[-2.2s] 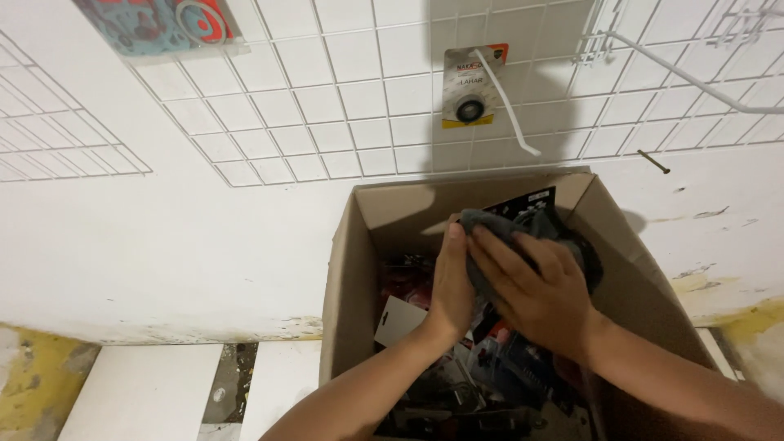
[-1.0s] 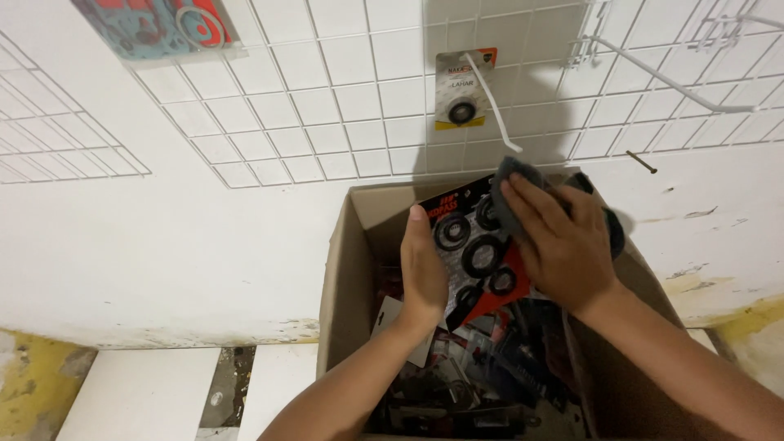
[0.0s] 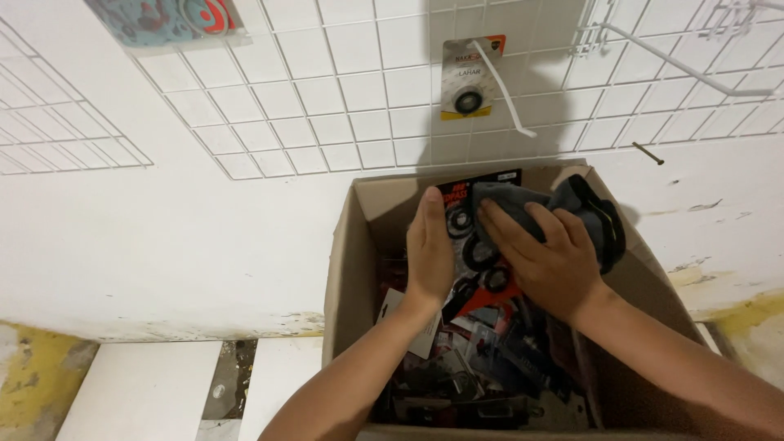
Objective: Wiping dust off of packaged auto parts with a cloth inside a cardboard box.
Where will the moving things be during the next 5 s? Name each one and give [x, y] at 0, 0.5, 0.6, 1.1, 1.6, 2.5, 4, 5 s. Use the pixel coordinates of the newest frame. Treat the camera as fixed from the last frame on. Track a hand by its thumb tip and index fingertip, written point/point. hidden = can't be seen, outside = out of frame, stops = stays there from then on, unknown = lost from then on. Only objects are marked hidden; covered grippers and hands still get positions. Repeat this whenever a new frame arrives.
black and orange blister pack of ring seals: [481, 245] [467, 224] [469, 227] [461, 224] [450, 217] [444, 211] [476, 200] [488, 207]
dark grey cloth: [548, 218] [551, 221] [545, 222] [545, 223] [538, 234] [546, 230] [541, 247] [515, 265]
left hand: [431, 189]/[439, 171] [392, 184]/[401, 167] [394, 186]/[409, 164] [384, 181]/[398, 161] [374, 175]/[395, 158] [356, 183]/[377, 166] [386, 173]/[461, 170] [414, 177]/[484, 184]
right hand: [513, 234]/[479, 210] [525, 220]/[494, 201] [519, 232]/[487, 206] [511, 235]/[486, 209] [505, 242]/[481, 221] [523, 236]/[492, 211] [494, 250]/[471, 228] [480, 301]/[458, 267]

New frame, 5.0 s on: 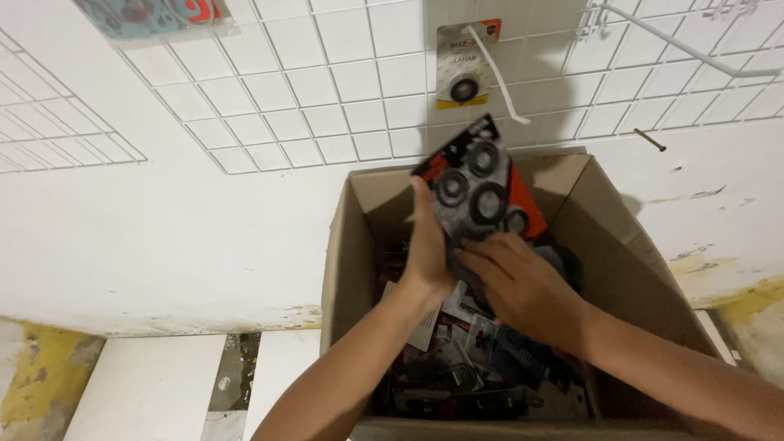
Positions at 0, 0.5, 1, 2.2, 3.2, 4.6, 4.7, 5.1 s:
black and orange blister pack of ring seals: [481, 200] [478, 200] [493, 213] [497, 238] [496, 220] [469, 209] [474, 211] [465, 207]
dark grey cloth: [508, 257] [509, 257] [549, 232] [534, 202] [522, 223] [525, 222] [524, 230] [537, 211]
left hand: [406, 169]/[478, 176] [405, 163]/[476, 169] [436, 169]/[499, 181] [445, 172]/[506, 192] [441, 181]/[495, 198] [394, 144]/[447, 168] [401, 162]/[433, 186] [388, 137]/[448, 166]
right hand: [473, 294]/[451, 260] [478, 265]/[459, 249] [508, 228]/[486, 216] [515, 200]/[491, 174] [479, 257]/[454, 241] [504, 233]/[473, 227] [510, 230]/[480, 227] [513, 213]/[486, 203]

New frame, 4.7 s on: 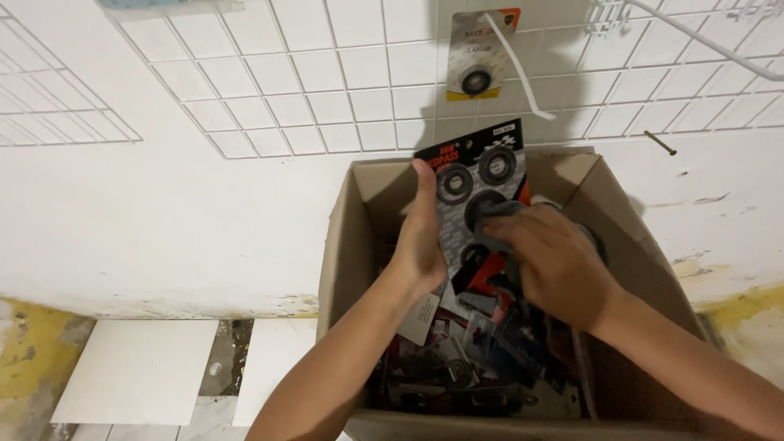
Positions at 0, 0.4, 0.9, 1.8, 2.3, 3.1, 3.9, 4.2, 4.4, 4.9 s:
black and orange blister pack of ring seals: [483, 208] [475, 204] [473, 205] [465, 194] [434, 172] [452, 184] [453, 186] [457, 184] [459, 185] [473, 196]
dark grey cloth: [534, 229] [548, 210] [535, 204] [539, 196] [517, 239] [503, 258] [506, 262] [522, 254] [522, 254] [535, 207]
left hand: [411, 155]/[440, 181] [399, 129]/[456, 161] [394, 151]/[470, 164] [378, 146]/[454, 147] [336, 166]/[405, 140] [369, 173]/[441, 153] [364, 164]/[445, 151] [367, 166]/[448, 149] [373, 163]/[453, 147] [399, 175]/[464, 152]
right hand: [520, 228]/[488, 225] [523, 211]/[496, 200] [520, 223]/[493, 194] [526, 211]/[497, 180] [481, 252]/[463, 234] [493, 301]/[453, 252] [485, 266]/[455, 246] [497, 249]/[469, 231] [496, 245]/[472, 228] [552, 208]/[527, 173]

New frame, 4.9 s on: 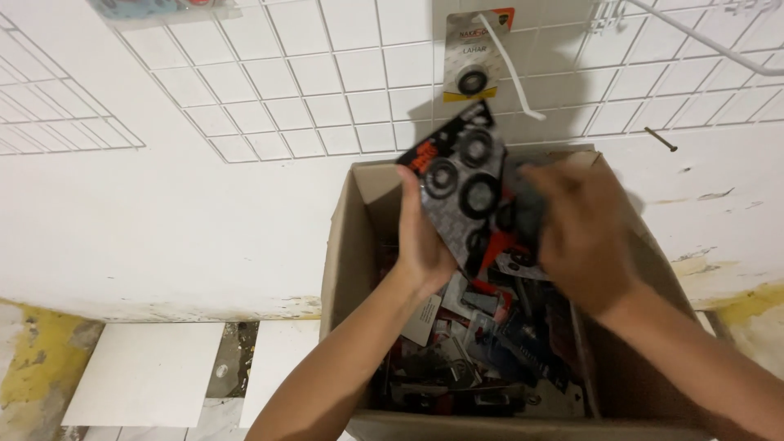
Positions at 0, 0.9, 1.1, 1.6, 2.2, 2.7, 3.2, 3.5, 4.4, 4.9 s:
black and orange blister pack of ring seals: [473, 192] [489, 203] [480, 201] [487, 210] [491, 229] [492, 225] [492, 217] [492, 215] [509, 220] [503, 221]
dark grey cloth: [535, 202] [513, 230] [494, 243] [517, 233] [531, 219] [517, 225] [515, 256] [511, 262] [519, 204] [529, 195]
left hand: [397, 171]/[463, 148] [424, 164]/[497, 175] [429, 168]/[482, 187] [448, 142]/[463, 175] [453, 166]/[493, 188] [442, 175]/[488, 190] [448, 166]/[458, 178] [444, 175]/[483, 173] [458, 172]/[505, 179] [439, 173]/[453, 187]
right hand: [552, 203]/[527, 169] [478, 261]/[453, 234] [481, 290]/[454, 256] [472, 287]/[471, 240] [492, 245]/[489, 211] [514, 232]/[515, 202] [504, 256]/[499, 229] [498, 262]/[497, 229] [500, 236]/[477, 190] [515, 217]/[491, 177]

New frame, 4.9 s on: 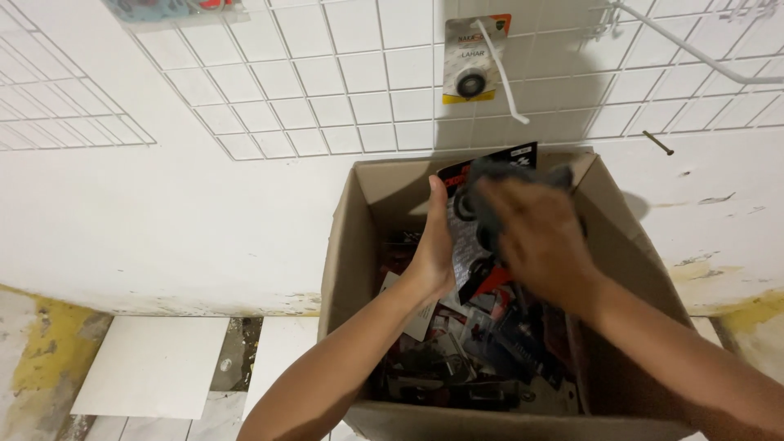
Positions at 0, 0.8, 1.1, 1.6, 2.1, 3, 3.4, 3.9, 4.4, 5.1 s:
black and orange blister pack of ring seals: [492, 223] [480, 221] [479, 219] [453, 198] [445, 193] [455, 196] [454, 189] [447, 189] [479, 205] [472, 203]
dark grey cloth: [517, 198] [531, 212] [527, 209] [518, 214] [514, 212] [487, 254] [475, 270] [503, 265] [478, 259] [490, 259]
left hand: [429, 177]/[446, 189] [420, 144]/[427, 163] [429, 158]/[451, 170] [370, 153]/[449, 152] [352, 158]/[427, 151] [376, 162]/[444, 154] [378, 172]/[438, 153] [374, 163]/[441, 147] [416, 160]/[483, 167] [415, 158]/[464, 158]
right hand: [504, 219]/[480, 180] [500, 223]/[484, 197] [503, 223]/[487, 196] [507, 228]/[496, 200] [504, 233]/[496, 208] [480, 254]/[464, 227] [465, 298]/[445, 266] [510, 275]/[489, 236] [480, 250]/[461, 225] [490, 257]/[479, 227]

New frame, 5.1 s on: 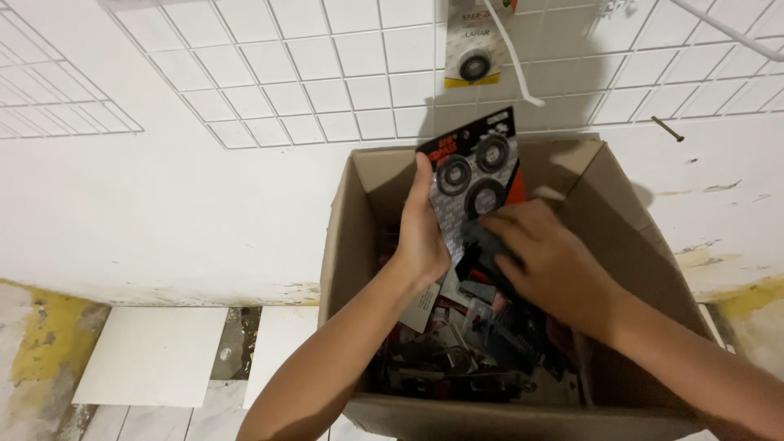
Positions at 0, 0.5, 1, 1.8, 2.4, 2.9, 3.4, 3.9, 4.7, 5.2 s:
black and orange blister pack of ring seals: [479, 194] [482, 191] [483, 196] [503, 209] [494, 208] [497, 216] [515, 233] [519, 231] [487, 202] [473, 191]
dark grey cloth: [496, 251] [526, 211] [536, 211] [521, 213] [540, 196] [531, 218] [544, 196] [541, 197] [541, 189] [521, 217]
left hand: [421, 146]/[470, 146] [417, 147]/[487, 149] [422, 146]/[482, 149] [437, 160]/[500, 178] [452, 142]/[478, 150] [448, 158]/[505, 173] [460, 171]/[507, 199] [470, 158]/[511, 186] [402, 139]/[487, 149] [382, 144]/[463, 145]
right hand: [496, 248]/[485, 218] [507, 225]/[496, 195] [497, 232]/[490, 204] [498, 228]/[484, 208] [524, 206]/[514, 176] [523, 209]/[523, 177] [522, 205]/[505, 176] [510, 220]/[498, 186] [532, 195]/[529, 165] [511, 216]/[514, 192]

